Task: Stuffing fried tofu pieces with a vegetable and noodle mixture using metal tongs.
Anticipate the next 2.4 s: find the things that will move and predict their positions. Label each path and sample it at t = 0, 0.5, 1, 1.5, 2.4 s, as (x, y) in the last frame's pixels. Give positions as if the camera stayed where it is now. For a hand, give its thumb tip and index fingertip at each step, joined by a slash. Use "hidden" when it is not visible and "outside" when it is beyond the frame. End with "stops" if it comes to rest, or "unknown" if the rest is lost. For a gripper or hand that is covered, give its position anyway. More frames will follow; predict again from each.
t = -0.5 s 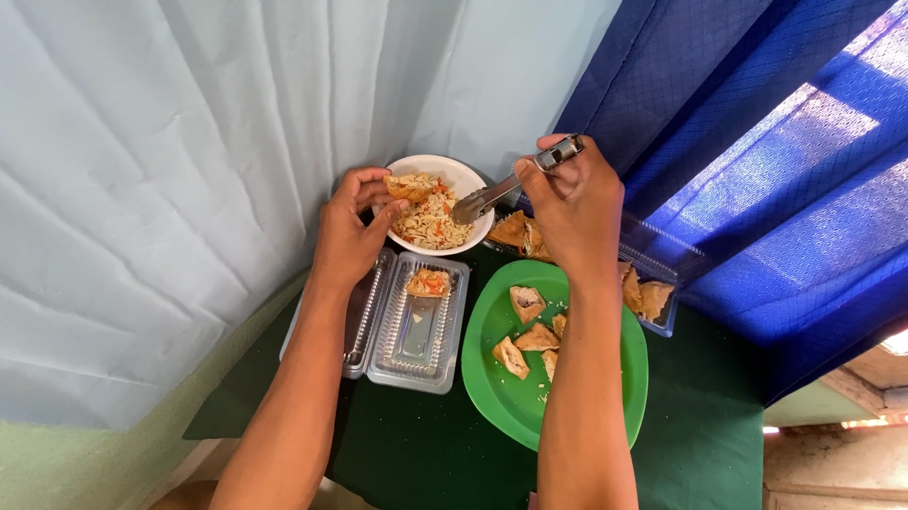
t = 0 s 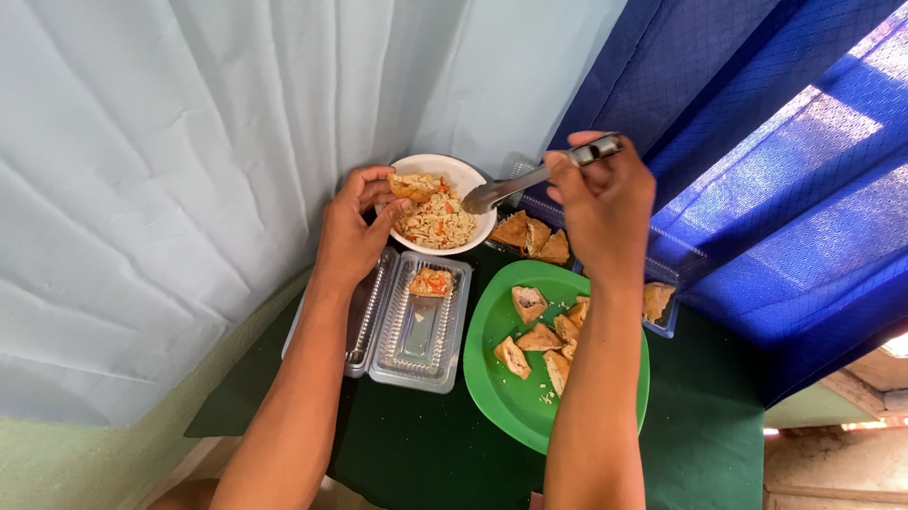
metal tongs: (536, 176) (507, 159) (518, 165) (514, 163) (541, 155)
right hand: (551, 158)/(572, 141) (529, 145)/(549, 125) (553, 145)/(570, 131) (545, 148)/(561, 128) (586, 131)/(605, 122)

